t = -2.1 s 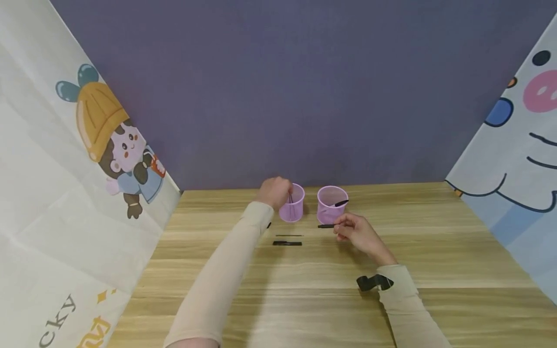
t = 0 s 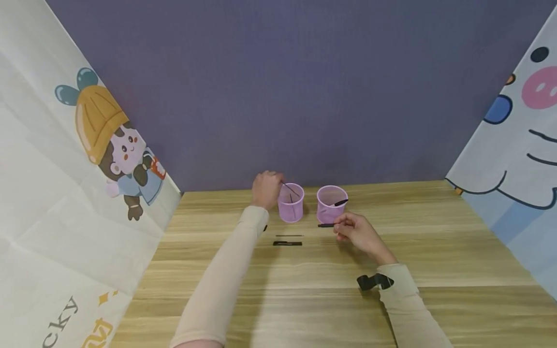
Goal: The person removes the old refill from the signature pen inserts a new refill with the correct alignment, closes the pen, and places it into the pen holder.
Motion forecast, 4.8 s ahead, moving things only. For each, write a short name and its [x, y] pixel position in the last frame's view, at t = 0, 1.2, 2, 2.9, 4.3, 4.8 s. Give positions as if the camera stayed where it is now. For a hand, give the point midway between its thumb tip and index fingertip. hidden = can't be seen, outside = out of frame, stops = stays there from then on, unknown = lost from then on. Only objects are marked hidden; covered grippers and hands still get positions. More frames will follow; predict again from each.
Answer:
thin pen refill: [291, 189] [283, 199] [294, 214] [297, 224] [303, 227] [303, 227]
left hand: [284, 182] [276, 206] [285, 219] [287, 227] [293, 230] [293, 230]

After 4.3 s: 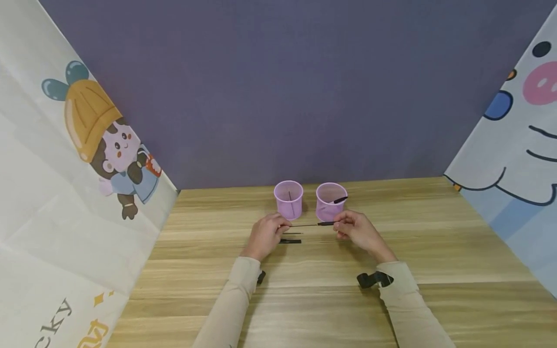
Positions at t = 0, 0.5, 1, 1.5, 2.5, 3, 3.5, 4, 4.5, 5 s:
left hand: [292, 228] [292, 228] [292, 228] [291, 227] [300, 224] [302, 225] [304, 225] [303, 229] stops

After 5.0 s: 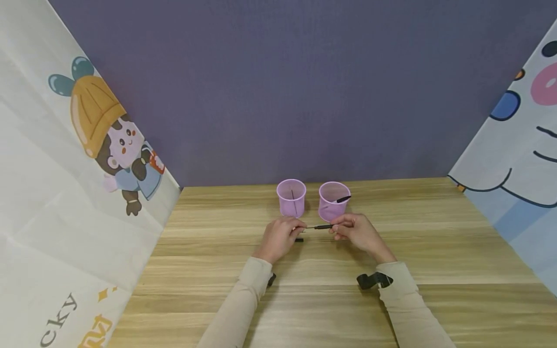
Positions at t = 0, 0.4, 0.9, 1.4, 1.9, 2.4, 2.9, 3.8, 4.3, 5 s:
black capped pen section: [298, 240] [298, 240] [298, 240] [292, 239] [291, 240] [291, 240] [290, 231] [290, 224] [291, 224] [295, 225]
left hand: [308, 229] [306, 226] [291, 235] [287, 241] [287, 243] [288, 243] [287, 234] [287, 227] stops

